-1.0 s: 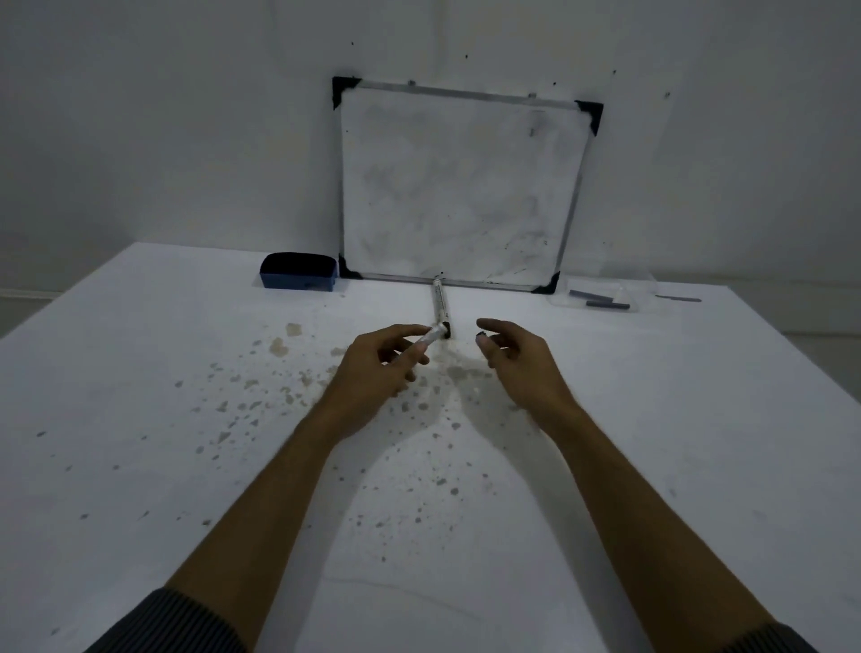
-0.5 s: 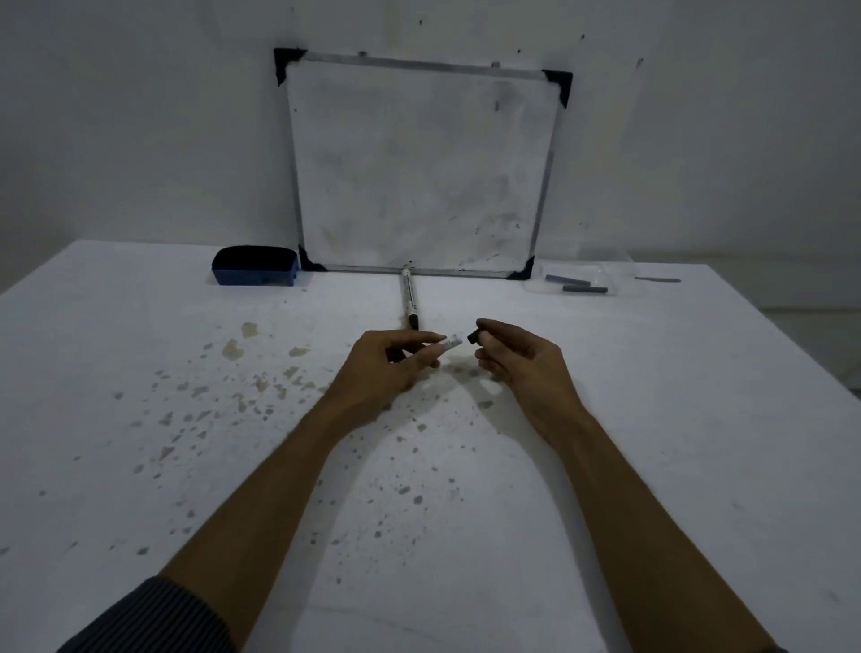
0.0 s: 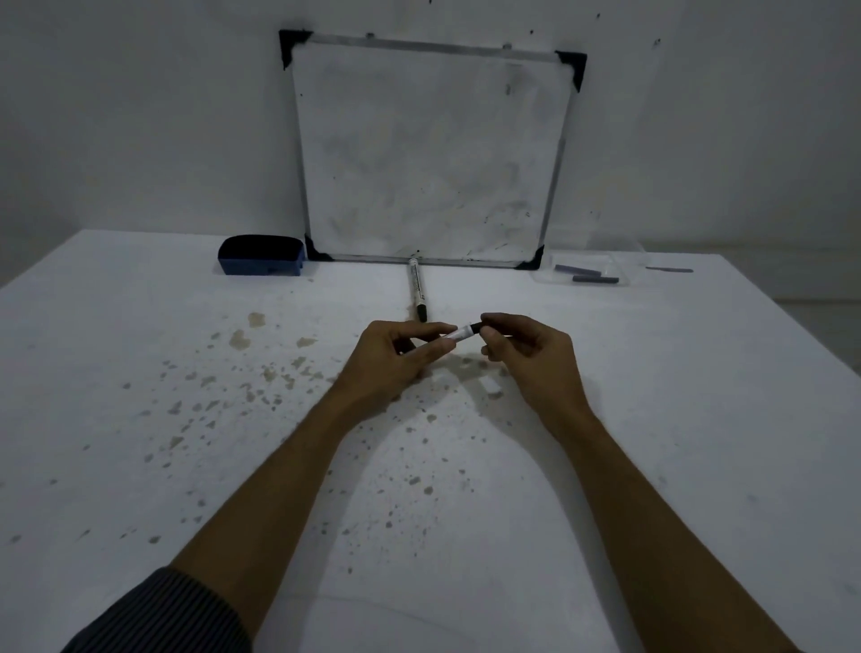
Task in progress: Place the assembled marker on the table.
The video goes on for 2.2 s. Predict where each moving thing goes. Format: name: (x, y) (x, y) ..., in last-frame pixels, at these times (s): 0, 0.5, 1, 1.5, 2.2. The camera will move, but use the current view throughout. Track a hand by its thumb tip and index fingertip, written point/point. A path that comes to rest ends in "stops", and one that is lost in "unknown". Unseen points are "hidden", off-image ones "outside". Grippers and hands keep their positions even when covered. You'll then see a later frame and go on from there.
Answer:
white marker with black cap: (439, 342) (438, 344) (445, 343) (393, 317) (389, 290)
left hand: (450, 339)/(452, 324) (439, 332)/(450, 351) (444, 327)/(458, 343) (392, 318)/(389, 315) (400, 278)/(383, 301)
right hand: (489, 332)/(488, 317) (479, 337)/(474, 324) (480, 328)/(476, 318) (454, 304)/(456, 295) (447, 321)/(462, 306)

